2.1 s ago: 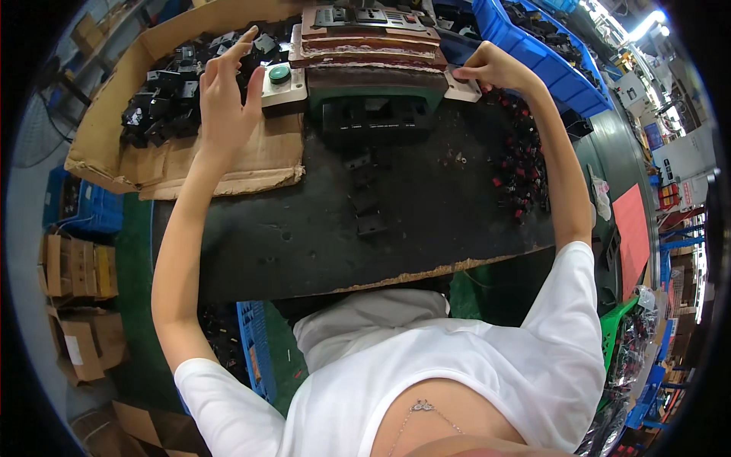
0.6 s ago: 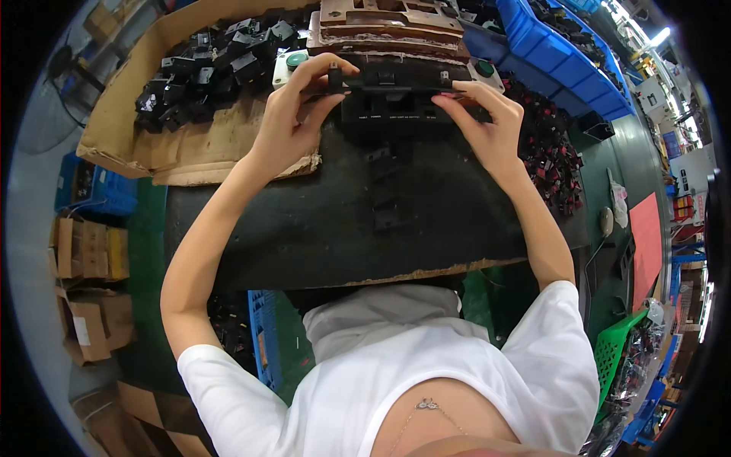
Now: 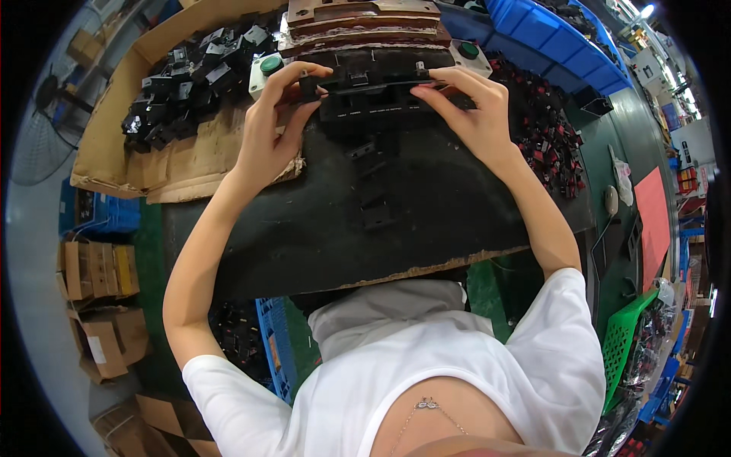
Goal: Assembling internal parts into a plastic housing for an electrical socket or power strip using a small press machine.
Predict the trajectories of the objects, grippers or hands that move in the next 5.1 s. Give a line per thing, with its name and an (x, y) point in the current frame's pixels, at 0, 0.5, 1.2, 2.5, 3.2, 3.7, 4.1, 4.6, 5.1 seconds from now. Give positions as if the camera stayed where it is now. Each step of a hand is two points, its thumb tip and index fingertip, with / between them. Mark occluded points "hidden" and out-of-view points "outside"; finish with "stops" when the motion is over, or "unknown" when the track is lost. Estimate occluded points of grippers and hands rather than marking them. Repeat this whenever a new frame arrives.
black plastic faceplate: (368, 83) (354, 89) (366, 84) (101, 332) hidden hidden hidden hidden hidden
black plastic faceplate: (371, 105) (371, 105) (371, 105) (376, 101) (357, 30) outside outside stops
black socket module: hidden hidden hidden hidden hidden (149, 135) (115, 127) (245, 15) outside
left hand: (312, 100)/(315, 65) (308, 92)/(312, 59) (266, 65)/(328, 93) (138, 327)/(105, 272) (145, 141)/(139, 127) (155, 136)/(147, 116) (106, 136)/(116, 124) (225, 27)/(230, 6) outside
right hand: (420, 91)/(430, 72) (424, 83)/(434, 105) (428, 73)/(448, 99) (404, 118)/(401, 97) (404, 30)/(388, 14) (382, 3)/outside (448, 6)/outside (540, 76)/(539, 71) (533, 95)/(534, 85)

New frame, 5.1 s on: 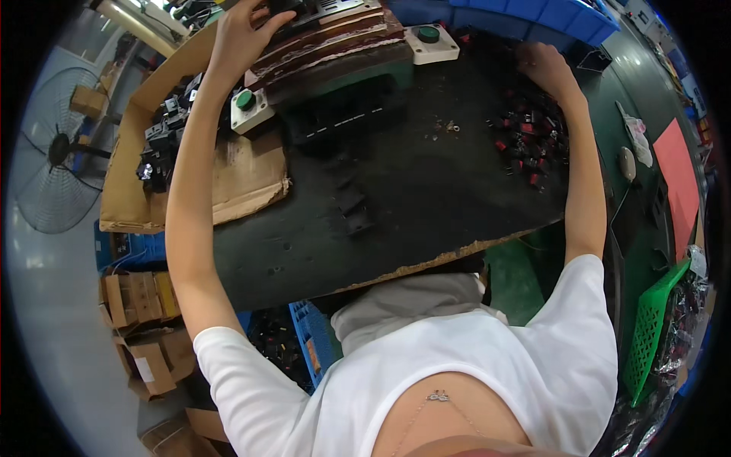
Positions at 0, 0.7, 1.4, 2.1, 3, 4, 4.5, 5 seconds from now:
black socket module: (283, 7) (297, 6) hidden hidden (302, 10) stops
small black plastic insert: (359, 221) (359, 221) (359, 221) (352, 225) (275, 10) (279, 18) (281, 16) (285, 21)
red rocker switch: hidden hidden hidden (498, 69) (455, 55) stops
left hand: (291, 12)/outside (304, 8)/outside (318, 49)/(319, 40) (346, 243)/(370, 210) (262, 21)/(260, 10) (283, 20)/(271, 13) (280, 22)/(275, 15) (245, 91)/(237, 96)
right hand: (522, 62)/(521, 52) (520, 65)/(516, 52) (525, 62)/(521, 53) (503, 79)/(494, 62) (462, 67)/(441, 40) (465, 69)/(448, 40) (465, 68)/(448, 35) (462, 66)/(445, 40)

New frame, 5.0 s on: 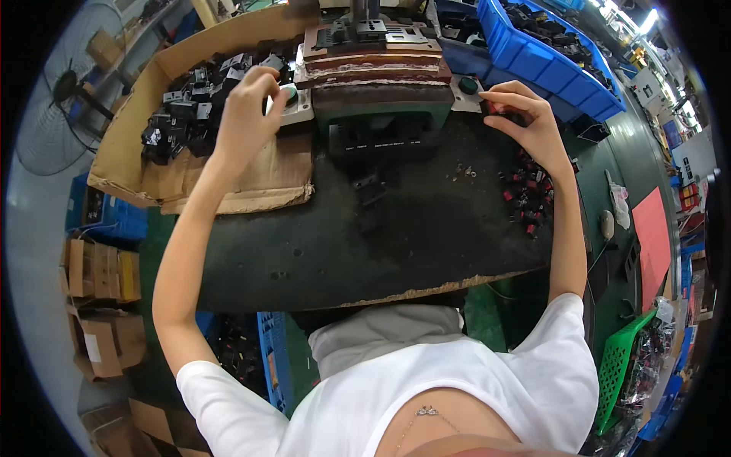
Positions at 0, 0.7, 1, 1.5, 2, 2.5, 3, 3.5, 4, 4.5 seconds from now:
black plastic faceplate: (377, 34) (377, 34) (377, 34) (377, 34) (377, 34) (377, 34) (377, 34) (366, 35) (342, 81) (355, 119)
black socket module: (369, 30) (369, 30) (369, 30) (369, 30) (369, 30) hidden hidden hidden hidden (353, 115)
red rocker switch: (489, 107) (431, 33) (413, 29) (414, 29) (412, 30) (412, 30) (412, 30) (413, 51) (414, 76) (414, 105)
left hand: (286, 87)/(276, 89) (285, 119)/(283, 105) (287, 122)/(286, 108) (285, 124)/(288, 106) (284, 117)/(285, 101) (285, 117)/(285, 102) (286, 102)/(269, 71) (294, 111)/(284, 80) (292, 107)/(297, 84) (320, 135)/(317, 106)
right hand: (489, 121)/(481, 95) (441, 43)/(438, 30) (422, 27)/(417, 17) (422, 27)/(417, 20) (478, 90)/(482, 88) (475, 91)/(473, 87) (469, 88)/(483, 94) (370, 44)/(362, 18) (353, 101)/(325, 60) (415, 113)/(422, 92)

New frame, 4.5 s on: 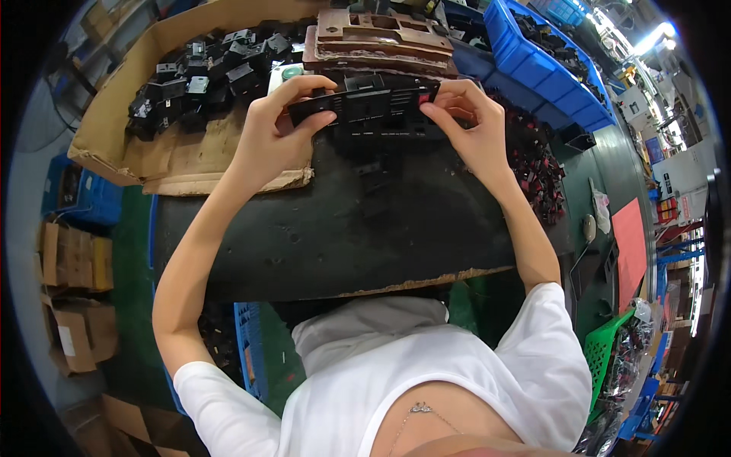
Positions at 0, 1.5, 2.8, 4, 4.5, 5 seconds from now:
black plastic faceplate: (365, 105) (376, 117) (388, 116) (367, 123) (372, 105) (315, 90)
black socket module: (365, 101) (369, 113) (381, 101) (371, 119) (373, 98) (317, 89)
red rocker switch: (425, 98) (432, 101) hidden (431, 132) (431, 122) (393, 103)
left hand: (330, 117)/(331, 86) (340, 133)/(346, 98) (337, 127)/(338, 86) (331, 124)/(319, 90) (295, 86)/(320, 93) (322, 115)/(341, 145)
right hand: (425, 105)/(434, 86) (426, 112)/(448, 99) (438, 122)/(448, 107) (431, 118)/(437, 125) (433, 105)/(432, 121) (414, 122)/(404, 111)

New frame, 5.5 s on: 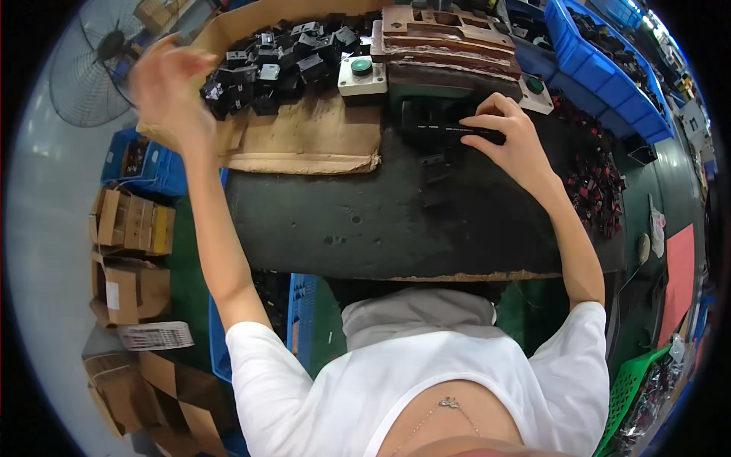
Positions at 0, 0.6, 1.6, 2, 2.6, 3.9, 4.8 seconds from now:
black plastic faceplate: (449, 120) (451, 66) (461, 25) stops
black socket module: hidden hidden (278, 70) (371, 42) (448, 6) (455, 12) hidden
red rocker switch: hidden hidden hidden hidden hidden (580, 89) (552, 93)
left hand: (169, 62)/(175, 46) (313, 83)/(303, 44) (272, 54)/(270, 43) (361, 56)/(353, 20) (449, 14)/outside (444, 11)/outside (401, 159)/(433, 148)
right hand: (469, 141)/(468, 123) (508, 86)/(486, 66) (554, 87)/(550, 80) (599, 118)/(599, 111) (576, 126)/(580, 115) (588, 87)/(579, 82) (560, 93)/(556, 93)

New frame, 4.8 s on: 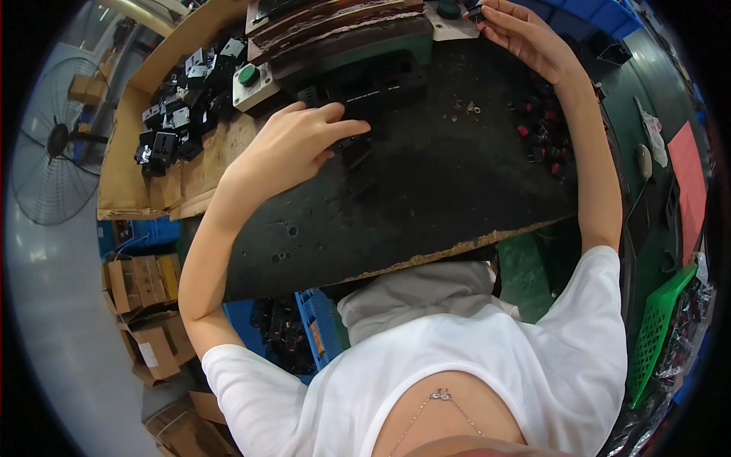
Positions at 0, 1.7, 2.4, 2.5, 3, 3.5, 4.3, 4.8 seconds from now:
small black plastic insert: (340, 142) outside outside outside (269, 2) (254, 12) stops
red rocker switch: (475, 11) (461, 23) (457, 28) (454, 26) (447, 33) outside outside outside
left hand: (325, 149)/(354, 125) outside outside (269, 3)/outside (243, 79)/(230, 55) (253, 93)/(238, 71) (260, 90)/(248, 70) (261, 91)/(248, 75)
right hand: (484, 8)/(480, 10) (477, 20)/(468, 18) (466, 28)/(460, 22) (462, 25)/(456, 19) (463, 29)/(451, 25) (426, 10)/outside outside outside

